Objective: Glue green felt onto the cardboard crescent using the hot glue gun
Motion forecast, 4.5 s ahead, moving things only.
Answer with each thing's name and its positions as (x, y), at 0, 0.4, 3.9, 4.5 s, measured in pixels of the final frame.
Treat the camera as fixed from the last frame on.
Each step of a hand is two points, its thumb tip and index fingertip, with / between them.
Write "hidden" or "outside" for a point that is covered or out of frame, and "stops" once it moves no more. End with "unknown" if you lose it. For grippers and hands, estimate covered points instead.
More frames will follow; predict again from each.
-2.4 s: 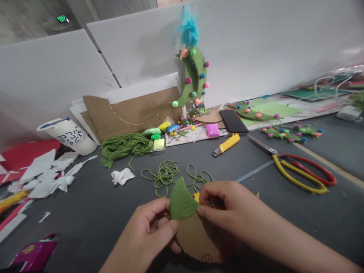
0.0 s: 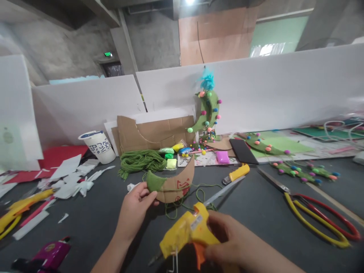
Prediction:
cardboard crescent with green-wrapped tip: (173, 189) (183, 195) (185, 207) (173, 192)
yellow hot glue gun: (191, 230) (208, 210) hidden (193, 244)
left hand: (159, 191)/(159, 186) (168, 199)/(169, 194) (171, 204)/(172, 199) (159, 192)/(159, 187)
right hand: (207, 257)/(194, 235) (206, 233)/(204, 234) unknown

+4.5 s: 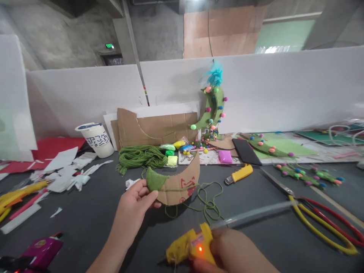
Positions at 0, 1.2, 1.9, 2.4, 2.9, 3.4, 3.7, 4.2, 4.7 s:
cardboard crescent with green-wrapped tip: (175, 190) (191, 257) (197, 257) (197, 260) (197, 255) (196, 256) (196, 260) (198, 262) (198, 263)
yellow hot glue gun: (195, 246) hidden (212, 224) stops
loose green yarn strand: (204, 201) (187, 192) (188, 195) stops
left hand: (160, 190)/(160, 184) (180, 240)/(187, 221) (187, 243)/(192, 221) (188, 240)/(193, 220) (191, 238)/(197, 222) (194, 238)/(197, 224) (194, 240)/(199, 227) (194, 248)/(196, 234) (197, 250)/(197, 234)
right hand: (201, 263)/outside (209, 240)/(198, 214) (213, 240)/(208, 255) (211, 244)/(211, 251) (212, 242)/(210, 236) (212, 245)/(209, 245) (211, 249)/(211, 254) (212, 253)/(214, 254) (211, 256)/(210, 256)

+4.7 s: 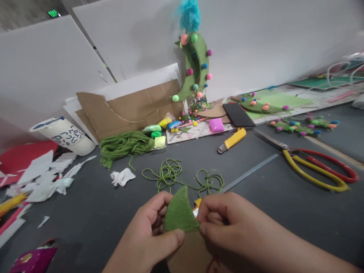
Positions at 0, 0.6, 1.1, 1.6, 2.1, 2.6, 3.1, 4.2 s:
cardboard crescent with green-wrapped tip: (190, 247) (186, 252) (188, 255) (192, 255) (192, 256) (196, 258) (201, 240) (199, 248)
left hand: (187, 236)/(187, 218) (184, 234)/(184, 212) (186, 238)/(185, 219) (192, 236)/(188, 220) (191, 239)/(187, 217) (192, 239)/(190, 231) (152, 190)/(146, 213) (180, 218)/(186, 207)
right hand: (205, 233)/(204, 235) (202, 231)/(200, 229) (203, 229)/(201, 233) (205, 236)/(201, 234) (202, 241)/(202, 239) (204, 240)/(202, 238) (206, 216)/(206, 217) (205, 220)/(207, 224)

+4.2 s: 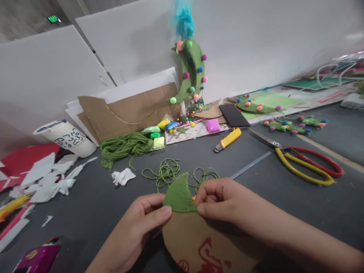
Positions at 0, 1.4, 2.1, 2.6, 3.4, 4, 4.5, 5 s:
cardboard crescent with green-wrapped tip: (195, 237) (190, 237) (186, 231) (179, 233) (182, 241) (187, 243) (186, 238) (170, 233)
left hand: (177, 211)/(183, 202) (188, 217)/(186, 206) (186, 209)/(180, 190) (179, 215)/(188, 196) (175, 219)/(193, 203) (179, 229)/(190, 224) (183, 219)/(184, 229) (164, 207)/(163, 213)
right hand: (200, 213)/(202, 216) (194, 214)/(198, 217) (193, 217)/(196, 222) (190, 243)/(197, 247) (196, 219)/(199, 227) (203, 218)/(207, 217) (201, 216)/(207, 215) (201, 206)/(198, 200)

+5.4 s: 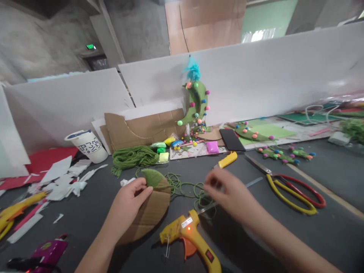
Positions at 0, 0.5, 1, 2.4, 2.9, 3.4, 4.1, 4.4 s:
cardboard crescent with green-wrapped tip: (151, 209) (150, 203) (158, 218) stops
yellow hot glue gun: (189, 232) (180, 226) (192, 194) (194, 207) (194, 207) (195, 207) (200, 195) (202, 191)
loose green yarn strand: (185, 190) (174, 184) stops
left hand: (153, 187)/(146, 195) (152, 184)/(145, 193) (160, 196)/(154, 204) (160, 196)/(155, 204) (159, 196)/(156, 202) (160, 196)/(160, 201) (160, 196)/(157, 203) (159, 194)/(152, 203)
right hand: (208, 190)/(210, 189) (200, 235)/(195, 227) (194, 211)/(192, 216) (189, 217)/(201, 221) unknown

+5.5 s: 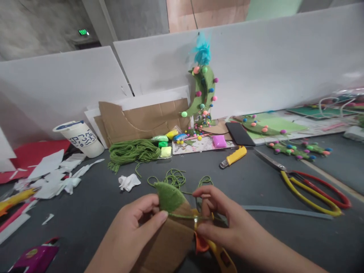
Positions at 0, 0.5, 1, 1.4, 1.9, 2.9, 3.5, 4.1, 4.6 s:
cardboard crescent with green-wrapped tip: (169, 237) (181, 241) (185, 242) (188, 242) (189, 242) (189, 249) (188, 251) (187, 247) (186, 245)
left hand: (169, 212)/(173, 213) (179, 220)/(182, 225) (182, 222)/(188, 220) (182, 223)/(189, 221) (184, 225)/(186, 232) (183, 230)/(191, 230) (183, 229)/(184, 229) (183, 225)/(187, 227) (180, 219)/(187, 205)
right hand: (202, 229)/(193, 203) (206, 223)/(203, 237) (206, 216)/(201, 223) (205, 216)/(198, 222) (203, 222)/(199, 228) (201, 226)/(196, 233) (202, 230)/(195, 237) (202, 222)/(203, 228) (202, 217)/(203, 223)

